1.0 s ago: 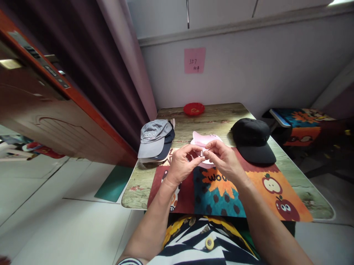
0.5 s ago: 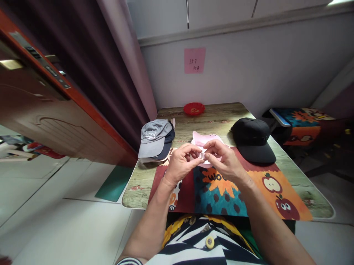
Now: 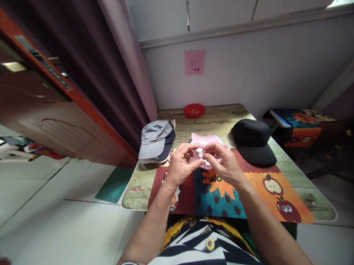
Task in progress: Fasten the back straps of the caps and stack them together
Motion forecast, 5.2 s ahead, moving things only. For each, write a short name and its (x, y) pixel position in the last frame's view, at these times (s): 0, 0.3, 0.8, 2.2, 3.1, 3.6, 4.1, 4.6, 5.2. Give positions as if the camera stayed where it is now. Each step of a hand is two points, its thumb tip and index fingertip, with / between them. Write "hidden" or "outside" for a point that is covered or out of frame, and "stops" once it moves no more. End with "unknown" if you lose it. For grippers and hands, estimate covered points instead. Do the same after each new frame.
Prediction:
left hand: (204, 159)/(200, 150) (202, 153)/(199, 158) (195, 149)/(193, 154) (198, 152)/(197, 148) (208, 157)/(207, 157) stops
right hand: (205, 155)/(203, 152) (199, 159)/(197, 151) (202, 157)/(200, 150) (207, 152)/(207, 154) (213, 150)/(215, 154) (214, 153)/(215, 158) (213, 154)/(214, 159) (212, 154)/(212, 156) (212, 155)/(211, 157)

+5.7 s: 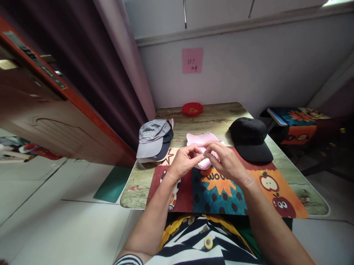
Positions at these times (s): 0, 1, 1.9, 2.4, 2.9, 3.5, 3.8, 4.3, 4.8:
left hand: (207, 157)/(203, 157) (206, 157)/(204, 152) (204, 157)/(204, 153) (204, 158)/(206, 155) (201, 155)/(201, 152) (199, 153)/(196, 154) (201, 150)/(200, 155) (202, 150)/(198, 156) (198, 150)/(195, 155)
right hand: (208, 155)/(207, 157) (208, 153)/(208, 156) (207, 154)/(208, 156) (206, 154)/(208, 157) (202, 155)/(203, 143) (201, 154)/(200, 148) stops

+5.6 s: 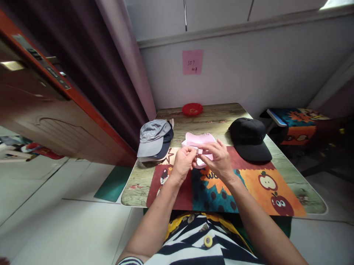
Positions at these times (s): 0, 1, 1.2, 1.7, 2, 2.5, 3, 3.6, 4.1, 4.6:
pink baseball cap: (200, 147) (200, 147) (200, 147) (199, 147) (199, 147) (199, 144) (202, 134) (199, 132) stops
left hand: (199, 150)/(195, 155) (186, 149)/(187, 151) (187, 149)/(186, 152) (191, 147)/(191, 141) (199, 150)/(202, 149) (200, 143)/(196, 140) (203, 136)/(200, 133) (199, 136)/(195, 136) (199, 137)/(195, 140) (198, 138)/(198, 142)
right hand: (200, 153)/(198, 149) (199, 151)/(201, 149) (200, 151)/(201, 148) (200, 151)/(199, 146) (203, 150)/(203, 145) (203, 141)/(206, 142) (202, 135)/(203, 129) (199, 135)/(198, 132) (200, 138)/(195, 133) (198, 140)/(195, 135)

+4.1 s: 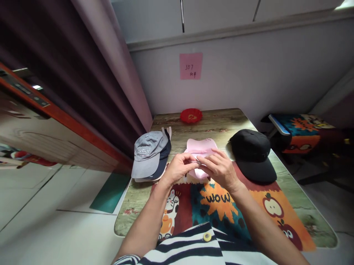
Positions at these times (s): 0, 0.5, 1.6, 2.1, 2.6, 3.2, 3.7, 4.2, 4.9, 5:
pink baseball cap: (200, 155) (200, 157) (202, 167) (213, 177) (195, 163) (258, 122) (253, 145) (256, 152) (251, 148) (253, 150)
left hand: (201, 165)/(196, 166) (200, 165)/(199, 168) (170, 143)/(181, 141) (185, 152)/(200, 151) (175, 143)/(186, 138) (201, 169)/(204, 172) (204, 173)/(204, 173) (202, 174)/(203, 173) stops
right hand: (201, 164)/(196, 159) (199, 167)/(196, 161) (231, 146)/(220, 145) (255, 158)/(217, 146) (217, 187)/(213, 184) (278, 151)/(275, 145) (273, 164)/(275, 161) (275, 174)/(281, 176) (246, 158)/(273, 151) (247, 158)/(277, 152)

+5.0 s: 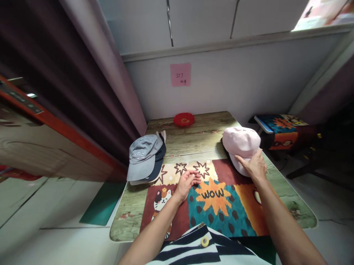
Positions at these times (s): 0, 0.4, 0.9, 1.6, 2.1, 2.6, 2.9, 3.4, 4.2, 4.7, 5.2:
gray cap with white lettering: (143, 156) (143, 156) (146, 156) (142, 155) (166, 164) (194, 172) (195, 171) stops
left hand: (196, 174)/(198, 174) (199, 177)/(199, 176) (141, 145)/(138, 142) (132, 142)/(133, 142) (159, 146)/(159, 146) (174, 160)/(177, 162) (180, 162)/(189, 162) (178, 148)/(183, 150) (182, 170)/(182, 169) (185, 168)/(185, 165) (189, 170)/(189, 169)
right hand: (237, 155)/(262, 147) (204, 166)/(205, 157) (202, 167)/(200, 165) (203, 166)/(201, 165) (200, 166)/(191, 166) (205, 161)/(200, 160) (207, 162)/(204, 159) (211, 158)/(209, 155) (208, 159)/(208, 164) (208, 162)/(207, 158) (206, 173)/(204, 167)

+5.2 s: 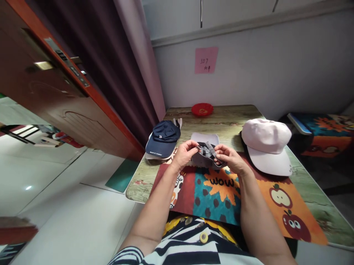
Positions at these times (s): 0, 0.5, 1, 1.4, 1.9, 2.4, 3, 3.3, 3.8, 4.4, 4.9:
left hand: (200, 149)/(199, 149) (206, 151)/(205, 149) (208, 151)/(207, 149) (212, 154)/(212, 149) (210, 153)/(210, 150) (208, 150)/(207, 146) (209, 152)/(208, 147) (209, 154)/(210, 150) (207, 151)/(205, 148) (208, 151)/(205, 154) (200, 147)/(198, 151)
right hand: (216, 156)/(215, 151) (213, 150)/(211, 151) (210, 150)/(210, 153) (212, 148)/(214, 153) (212, 149)/(214, 153) (212, 148)/(211, 151) (211, 149)/(212, 155) (211, 151)/(213, 156) (211, 151)/(213, 156) (205, 156)/(204, 149) (206, 155)/(206, 149)

